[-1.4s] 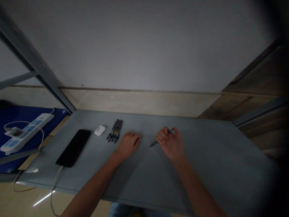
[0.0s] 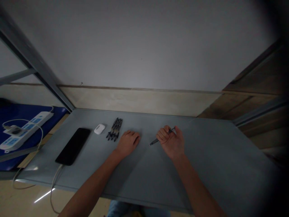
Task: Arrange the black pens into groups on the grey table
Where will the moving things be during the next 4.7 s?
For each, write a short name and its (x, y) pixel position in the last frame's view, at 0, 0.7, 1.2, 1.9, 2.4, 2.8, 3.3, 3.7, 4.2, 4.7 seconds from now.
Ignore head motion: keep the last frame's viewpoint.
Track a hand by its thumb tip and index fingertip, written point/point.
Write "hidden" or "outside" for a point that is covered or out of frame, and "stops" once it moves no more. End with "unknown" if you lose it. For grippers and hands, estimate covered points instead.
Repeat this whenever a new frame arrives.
black pen: (163, 136) (166, 136) (166, 136) (163, 136) (163, 136) (163, 136) (162, 139) (153, 136) (146, 135) (135, 131)
right hand: (175, 125)/(171, 132) (178, 126)/(176, 134) (180, 126)/(176, 133) (176, 125)/(171, 134) (176, 125)/(172, 134) (176, 125)/(173, 134) (166, 136)/(156, 138) (145, 138)/(140, 138) (156, 128)/(155, 130) (150, 132)/(150, 128)

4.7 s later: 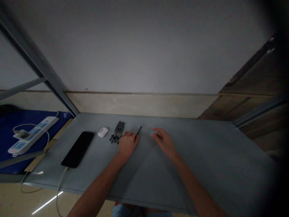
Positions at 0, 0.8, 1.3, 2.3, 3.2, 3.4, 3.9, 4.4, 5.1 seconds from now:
black pen: (137, 133) (127, 129) (126, 128) hidden hidden hidden hidden hidden hidden
bunch of black pens: (118, 132) (118, 132) (120, 129) (145, 140) (146, 139) (146, 139) (138, 139) stops
left hand: (138, 135)/(136, 139) (128, 131)/(127, 133) (126, 130)/(124, 127) (147, 146)/(147, 134) (148, 144)/(149, 132) (139, 135)/(139, 124) (126, 128)/(124, 122) (130, 131)/(127, 125) (130, 130)/(127, 124)
right hand: (152, 134)/(152, 130) (151, 135)/(150, 139) (150, 135)/(151, 141) (158, 131)/(155, 135) (161, 130)/(152, 124) (153, 133)/(150, 125) (143, 145)/(142, 133) stops

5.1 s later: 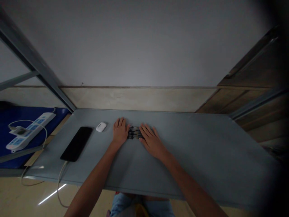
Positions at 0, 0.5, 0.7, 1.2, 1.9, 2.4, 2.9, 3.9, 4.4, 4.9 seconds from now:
bunch of black pens: (135, 133) (135, 133) (135, 133) (135, 133) (136, 134) (137, 134) (137, 135) (142, 136) stops
left hand: (129, 125)/(125, 119) (127, 125)/(125, 119) (129, 126)/(126, 119) (130, 131)/(126, 120) (130, 132)/(126, 120) (132, 140)/(128, 121) (133, 139)/(131, 120) (140, 149)/(141, 126) (140, 147)/(140, 125) (139, 143)/(139, 124)
right hand: (140, 138)/(139, 127) (140, 139)/(138, 129) (140, 139)/(138, 128) (140, 139)/(137, 134) (140, 140)/(138, 141) (140, 141)/(140, 143) (142, 138)/(141, 139) (163, 122)/(156, 121) (151, 126)/(149, 125) (150, 127)/(148, 125)

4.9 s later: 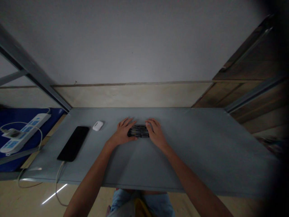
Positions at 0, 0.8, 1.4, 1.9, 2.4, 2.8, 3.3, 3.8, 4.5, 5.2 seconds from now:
left hand: (137, 139)/(137, 121) (130, 127)/(131, 119) (135, 131)/(134, 120) (141, 138)/(142, 124) (140, 135)/(141, 124) (140, 135)/(142, 124) (140, 135)/(142, 124) (142, 136)/(142, 124) (142, 136)/(142, 124) (143, 134)/(144, 122)
right hand: (147, 123)/(145, 122) (144, 127)/(142, 124) (145, 128)/(143, 123) (151, 121)/(145, 120) (144, 126)/(143, 119) (142, 129)/(141, 121) (155, 119)/(146, 117) (155, 119)/(144, 118) (154, 119)/(143, 117) (160, 118)/(149, 116)

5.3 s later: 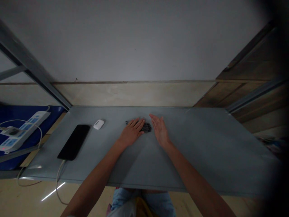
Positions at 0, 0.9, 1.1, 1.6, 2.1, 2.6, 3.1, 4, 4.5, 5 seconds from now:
black pen: hidden hidden hidden (138, 136) (143, 129) (141, 129) (141, 128) (139, 125) stops
left hand: (144, 133)/(146, 121) (144, 132)/(145, 121) (134, 122)/(135, 114) (122, 116)/(124, 114) (141, 130)/(139, 128) (139, 129)/(136, 129) (139, 127)/(137, 130) stops
right hand: (162, 117)/(150, 115) (161, 118)/(150, 116) (156, 119)/(149, 117) (141, 135)/(141, 134) (144, 130)/(143, 127) (145, 130)/(142, 129) (147, 127)/(144, 128) (147, 126)/(144, 124) stops

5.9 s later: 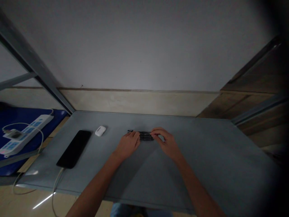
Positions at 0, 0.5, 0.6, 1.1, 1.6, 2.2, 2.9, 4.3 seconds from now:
black pen: (142, 133) (134, 132) (134, 132) (136, 132) (139, 136) (135, 135) (131, 138) (134, 139)
black pen grip section: (156, 134) (163, 131) (161, 131) (155, 135) stops
left hand: (139, 138)/(139, 137) (134, 134)/(134, 135) (134, 133)/(134, 135) (137, 133)/(135, 137) (143, 139)/(140, 140) (135, 129)/(137, 140) (133, 126)/(132, 133) (135, 131)/(133, 139)
right hand: (154, 134)/(151, 134) (161, 129)/(161, 129) (159, 131)/(160, 132) (161, 128)/(161, 134) (153, 133)/(152, 141) (154, 132)/(154, 137) (155, 131)/(154, 135) (153, 132)/(153, 139)

